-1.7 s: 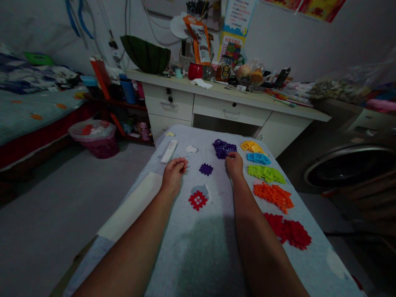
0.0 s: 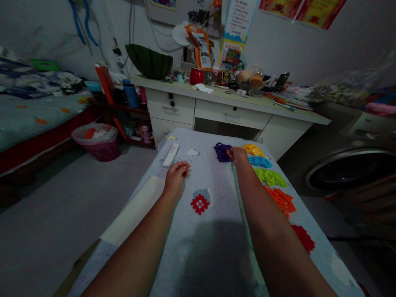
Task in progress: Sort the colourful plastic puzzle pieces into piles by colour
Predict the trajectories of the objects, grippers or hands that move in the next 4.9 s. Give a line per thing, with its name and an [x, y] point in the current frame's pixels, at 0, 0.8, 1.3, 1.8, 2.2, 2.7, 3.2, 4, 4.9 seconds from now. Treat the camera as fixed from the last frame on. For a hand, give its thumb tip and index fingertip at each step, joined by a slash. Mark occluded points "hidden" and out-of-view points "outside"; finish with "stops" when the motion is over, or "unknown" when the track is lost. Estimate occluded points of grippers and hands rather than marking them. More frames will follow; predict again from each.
red window-shaped puzzle piece: [199, 204] [200, 204] [240, 206] [293, 230] hidden hidden hidden hidden hidden
bunch of red puzzle pieces: [303, 238] [303, 238] [303, 238] [303, 238] [303, 238] [303, 238] [303, 238] [303, 238] [285, 245]
left hand: [187, 168]/[187, 164] [188, 168]/[188, 165] [190, 170]/[190, 166] [191, 171]/[191, 167] [191, 171]/[191, 167] [196, 174]/[197, 170] [199, 177]/[199, 173] [210, 190]/[211, 185] [273, 251]/[272, 211]
right hand: [229, 149]/[233, 147] [198, 213]/[198, 196] [243, 218]/[238, 198] [287, 236]/[287, 217] [277, 227]/[278, 212] [214, 208]/[215, 197] [214, 206]/[215, 197] [269, 208]/[267, 197] [272, 219]/[271, 212]

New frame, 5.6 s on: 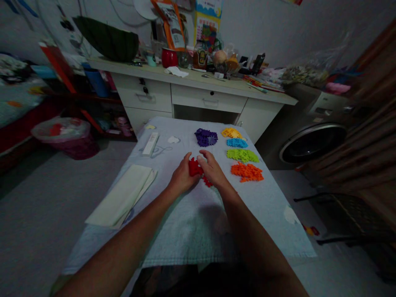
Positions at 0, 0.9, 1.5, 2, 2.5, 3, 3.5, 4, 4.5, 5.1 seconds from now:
bunch of red puzzle pieces: [197, 169] [198, 165] [202, 167] [201, 167] [198, 164] [195, 166] [189, 163] stops
bunch of orange puzzle pieces: [247, 172] [247, 172] [240, 169] [222, 162] [211, 165] [198, 155] [193, 147] stops
bunch of lime green puzzle pieces: [243, 155] [243, 155] [243, 155] [243, 155] [243, 155] [243, 155] [236, 154] [236, 156] [225, 157] [200, 164]
left hand: [200, 175]/[192, 154] [193, 173]/[195, 166] [200, 182]/[196, 166] [200, 186]/[198, 165] [199, 183]/[197, 162] [194, 177]/[193, 160] [185, 171]/[185, 157] [194, 175]/[192, 162] [194, 177]/[191, 162] [196, 178]/[189, 158]
right hand: [199, 157]/[198, 151] [205, 172]/[207, 161] [236, 167]/[245, 164] [218, 164]/[219, 159] [216, 165]/[217, 159] [203, 167]/[200, 156] [236, 151]/[238, 146] [236, 154]/[243, 151] [226, 163]/[229, 157] [195, 162]/[194, 156]

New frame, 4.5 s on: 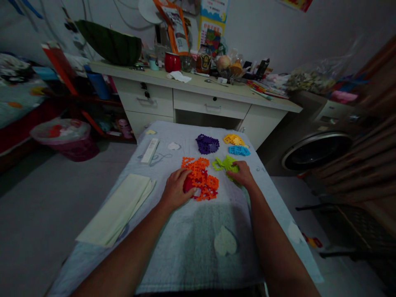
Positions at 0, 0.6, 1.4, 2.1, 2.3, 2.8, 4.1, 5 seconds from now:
bunch of lime green puzzle pieces: [226, 165] [201, 174] [204, 179] [204, 179] [204, 179] [206, 177] [203, 189] [203, 189]
bunch of blue puzzle pieces: [238, 151] [238, 151] [238, 151] [238, 151] [238, 151] [238, 151] [233, 151] [199, 169]
left hand: [194, 187]/[192, 172] [196, 189]/[190, 168] [189, 179]/[177, 160] [192, 182]/[187, 165] [193, 183]/[191, 171] [202, 190]/[203, 176] [193, 175]/[192, 171] [200, 184]/[191, 161]
right hand: [228, 172]/[231, 166] [195, 173]/[195, 167] [212, 168]/[217, 159] [212, 169]/[210, 161] [224, 184]/[222, 167] [214, 173]/[214, 160] [232, 154]/[234, 147] [197, 176]/[198, 156]

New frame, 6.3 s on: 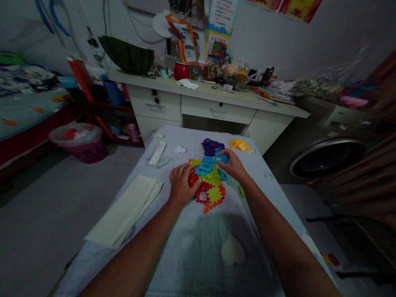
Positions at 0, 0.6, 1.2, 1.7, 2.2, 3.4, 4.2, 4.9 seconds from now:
bunch of purple puzzle pieces: [213, 147] [210, 145] [208, 145] [216, 152] [198, 170] [200, 161] stops
left hand: [200, 179]/[196, 167] [203, 183]/[199, 168] [203, 184]/[199, 168] [202, 182]/[198, 167] [199, 177]/[185, 159] [202, 182]/[193, 166] [205, 193]/[207, 177] [185, 170]/[189, 165]
right hand: [218, 162]/[219, 156] [208, 147]/[218, 137] [208, 149]/[213, 143] [215, 152]/[218, 146] [186, 160]/[189, 155] [212, 156]/[214, 151] [215, 188]/[216, 173] [202, 150]/[206, 139]

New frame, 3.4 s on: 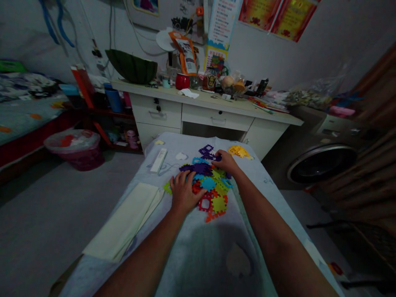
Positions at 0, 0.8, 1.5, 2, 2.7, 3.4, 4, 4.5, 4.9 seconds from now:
bunch of yellow puzzle pieces: [239, 152] [239, 152] [239, 152] [239, 152] [239, 152] [235, 149] [234, 151] [221, 161] [207, 181]
left hand: [204, 189]/[195, 173] [207, 200]/[209, 184] [188, 177]/[190, 172] [194, 181]/[190, 172] [200, 183]/[193, 170] [200, 184]/[193, 174] [200, 184]/[193, 175] [200, 182]/[192, 169] [204, 186]/[197, 171]
right hand: [213, 163]/[215, 158] [217, 195]/[217, 179] [203, 157]/[206, 146] [206, 160]/[207, 151] [210, 172]/[205, 166] [229, 151]/[238, 146] [233, 154]/[237, 147] [218, 170]/[222, 155] [212, 166]/[211, 161]

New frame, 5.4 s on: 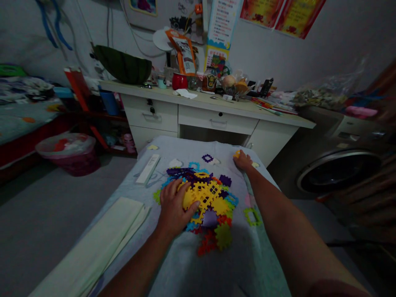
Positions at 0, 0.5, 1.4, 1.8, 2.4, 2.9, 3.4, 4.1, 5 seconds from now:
bunch of yellow puzzle pieces: [202, 195] [202, 195] [202, 195] [202, 195] [203, 195] [206, 196] [213, 194] [214, 192] [206, 204]
left hand: [196, 200]/[190, 185] [196, 200]/[190, 185] [189, 195]/[188, 186] [187, 193]/[183, 183] [203, 215]/[198, 189] [191, 204]/[188, 190] [197, 212]/[196, 194] [203, 187]/[207, 181] [204, 231]/[200, 187]
right hand: [235, 157]/[240, 151] [240, 163]/[242, 154] [238, 163]/[239, 160] [204, 177]/[202, 172] [218, 200]/[212, 184] [218, 214]/[221, 193] [234, 198]/[237, 187] [225, 205]/[230, 187] [207, 204]/[212, 181]

